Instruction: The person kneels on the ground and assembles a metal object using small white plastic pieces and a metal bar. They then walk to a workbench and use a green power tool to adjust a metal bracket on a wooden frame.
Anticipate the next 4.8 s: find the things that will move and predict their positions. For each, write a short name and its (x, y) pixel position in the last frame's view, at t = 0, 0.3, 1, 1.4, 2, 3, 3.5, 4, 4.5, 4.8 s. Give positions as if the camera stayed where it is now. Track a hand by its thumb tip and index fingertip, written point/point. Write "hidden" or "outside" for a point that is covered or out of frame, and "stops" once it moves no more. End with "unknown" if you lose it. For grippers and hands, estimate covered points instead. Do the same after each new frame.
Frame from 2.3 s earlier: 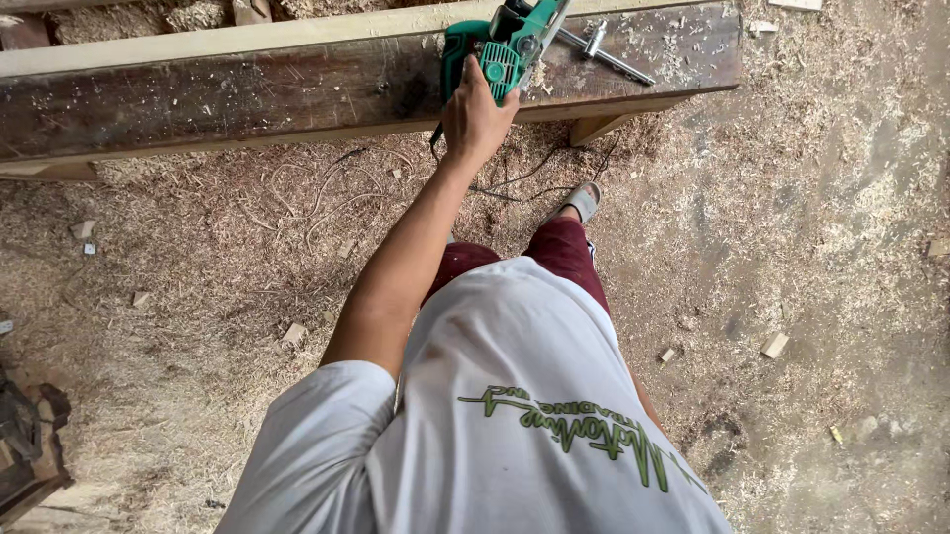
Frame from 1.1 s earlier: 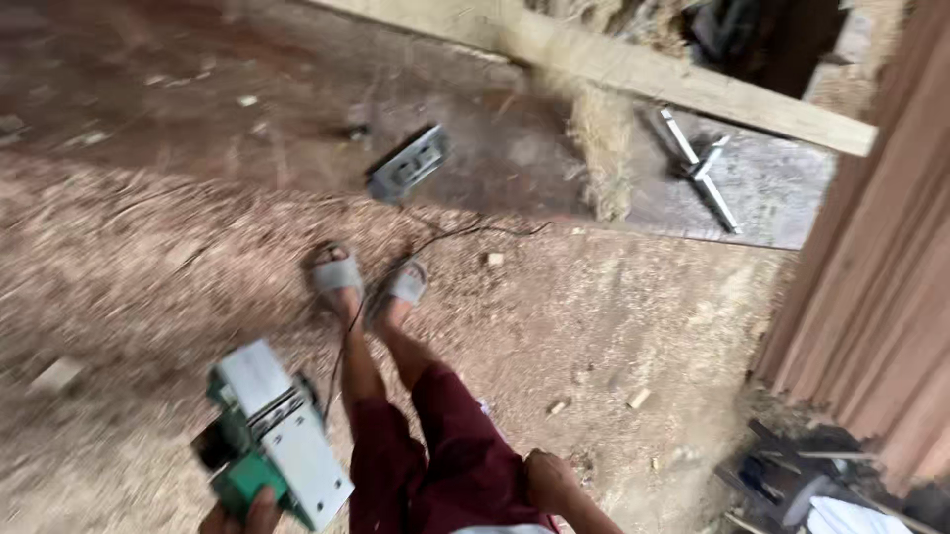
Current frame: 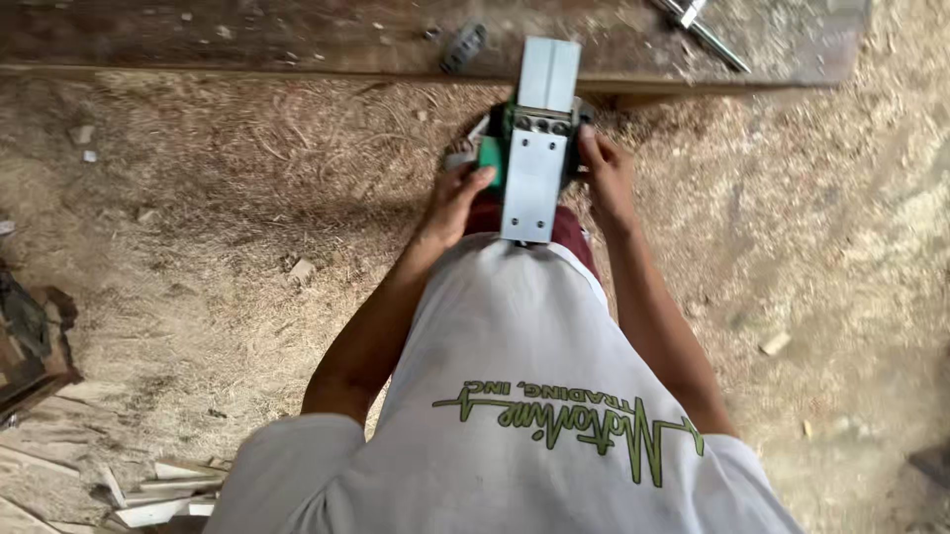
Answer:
green electric planer: (534, 144) (516, 98) (515, 75) (515, 84) (511, 42) (512, 48) (512, 74) stops
thin metal planer blade: (465, 46) hidden hidden hidden (481, 11) (531, 36) (516, 59) stops
left hand: (487, 170)/(492, 179) (466, 127)/(477, 130) (445, 63)/(430, 57) (444, 61)/(428, 47) (467, 20)/(458, 25) (495, 18)/(491, 15) (487, 58)/(480, 53) (489, 54)/(477, 57) (494, 50)/(486, 51) (493, 53)/(486, 56)
right hand: (585, 119)/(565, 132) (565, 77)/(556, 85) (562, 64)/(558, 68) (563, 69)/(563, 75) (494, 31)/outside (573, 13)/(572, 23) (546, 42)/(546, 43) (543, 62)/(545, 50) (548, 56)/(555, 47) (551, 64)/(550, 57)

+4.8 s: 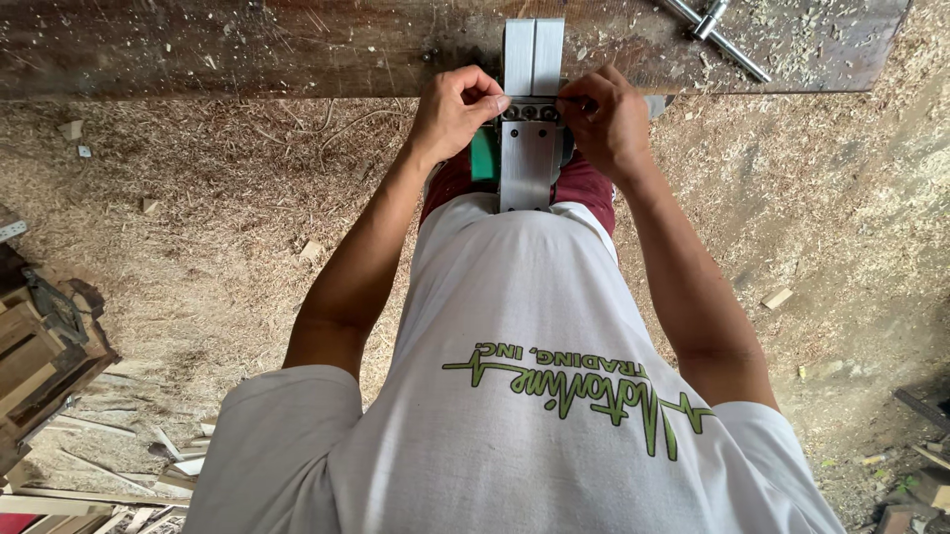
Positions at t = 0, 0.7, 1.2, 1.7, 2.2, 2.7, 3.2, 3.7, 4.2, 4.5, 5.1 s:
thin metal planer blade: (531, 99) (532, 97) (521, 98) (582, 85) (572, 87) (532, 105) (513, 105) (529, 84) (534, 101) stops
left hand: (506, 98)/(498, 99) (511, 94)/(502, 94) (507, 93)/(499, 94) (533, 105)/(490, 56) (529, 107)/(490, 55) (504, 117)/(490, 70) (498, 107)/(485, 73) (506, 110)/(488, 76) (499, 118)/(495, 112) stops
right hand: (566, 106)/(566, 100) (561, 105)/(562, 84) (532, 94)/(537, 90) (585, 95)/(596, 95) (579, 98)/(586, 83) (542, 113)/(542, 106) (529, 104)/(535, 99) (538, 103)/(546, 96) (577, 98)/(573, 92) (570, 97)/(572, 92) (557, 91)/(561, 89)

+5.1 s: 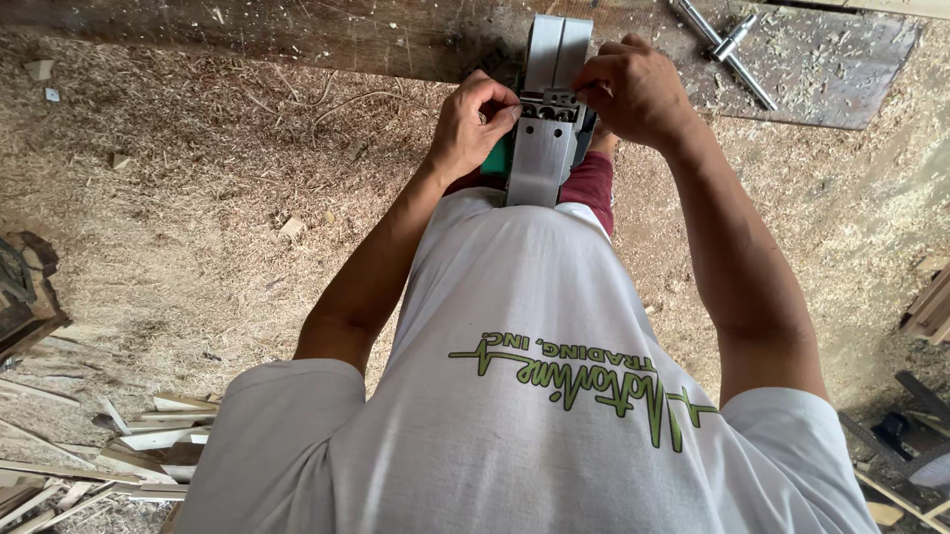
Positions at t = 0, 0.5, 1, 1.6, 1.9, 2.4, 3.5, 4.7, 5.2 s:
metal T-handle socket wrench: (724, 49) (724, 49) (724, 49) (724, 49) (724, 49) (724, 49) (724, 49) (730, 50) (693, 80)
left hand: (516, 110)/(510, 109) (517, 111)/(509, 107) (518, 109)/(512, 102) (514, 111)/(509, 108) (515, 112)/(510, 106) (520, 105)/(514, 98) (523, 99)/(517, 100) (523, 95)/(511, 89) (552, 109)/(515, 66)
right hand: (577, 93)/(581, 92) (582, 89)/(584, 91) (576, 74)/(579, 81) (559, 88)/(566, 89) (558, 96)/(561, 94) (555, 103)/(555, 99) (579, 103)/(583, 102) (765, 52)/(750, 30) (673, 84)/(696, 65)

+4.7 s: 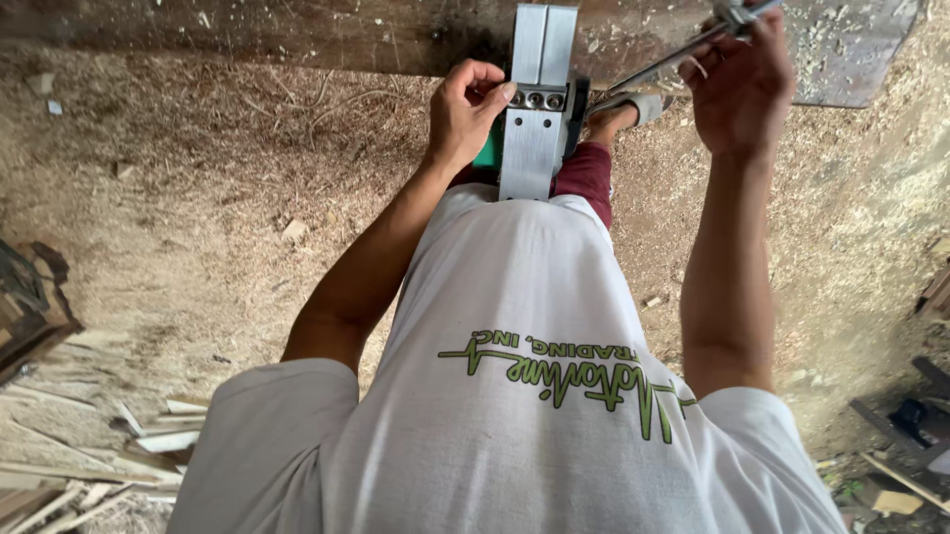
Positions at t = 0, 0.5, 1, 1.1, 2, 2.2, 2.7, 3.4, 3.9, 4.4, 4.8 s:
metal T-handle socket wrench: (720, 27) (677, 59) (577, 106) (585, 112) (639, 107) (698, 45) (718, 40) (727, 28) stops
left hand: (512, 86)/(500, 80) (542, 98)/(504, 56) (539, 92)/(515, 63) (539, 94)/(515, 68) (533, 97)/(507, 60) (511, 89)/(480, 51) (501, 92)/(491, 76) (502, 103)/(499, 90) (507, 112)/(500, 90) stops
right hand: (757, 27)/(741, 5) (658, 65)/(680, 43) (582, 122)/(589, 109) (583, 123)/(589, 112) (643, 111)/(652, 99) (697, 50)/(718, 18) (731, 15)/(740, 0) (576, 93)/(591, 80) (580, 112)/(594, 82) (566, 130)/(573, 95) (562, 128)/(571, 92)

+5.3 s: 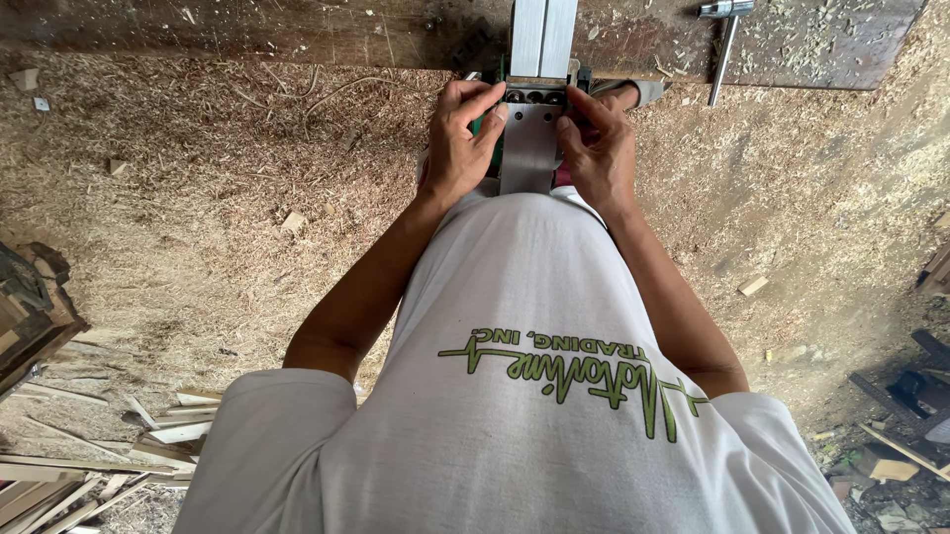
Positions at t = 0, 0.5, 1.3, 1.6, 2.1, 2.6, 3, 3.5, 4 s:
left hand: (505, 111)/(503, 88) (535, 91)/(486, 34) (533, 81)/(490, 28) (523, 94)/(495, 46) (509, 79)/(503, 86) (505, 86)/(500, 89) (501, 85)/(499, 88) (505, 90)/(503, 96) (503, 84)/(501, 87)
right hand: (564, 123)/(572, 89) (581, 99)/(591, 75) (545, 104)/(554, 88) (554, 100)/(558, 86) (559, 99)/(562, 85) (555, 101)/(558, 89) stops

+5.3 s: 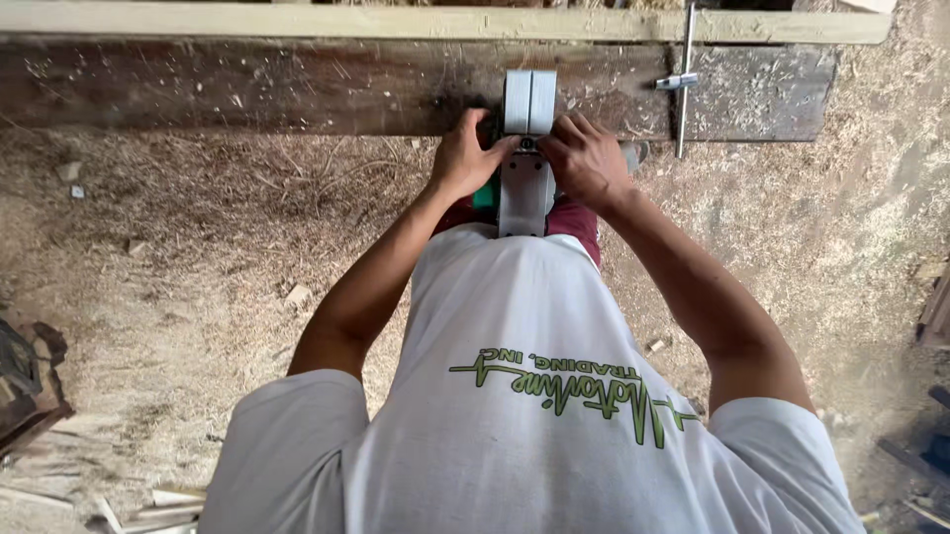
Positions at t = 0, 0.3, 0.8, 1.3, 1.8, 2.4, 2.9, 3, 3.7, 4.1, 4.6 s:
left hand: (515, 142)/(482, 111) (516, 143)/(484, 111) (518, 141)/(486, 109) (518, 141)/(486, 109) (521, 142)/(489, 109) (520, 144)/(492, 102) (518, 152)/(506, 141) (514, 150)/(505, 143) (507, 147)/(506, 147) (521, 143)/(515, 144) (503, 149)/(502, 149)

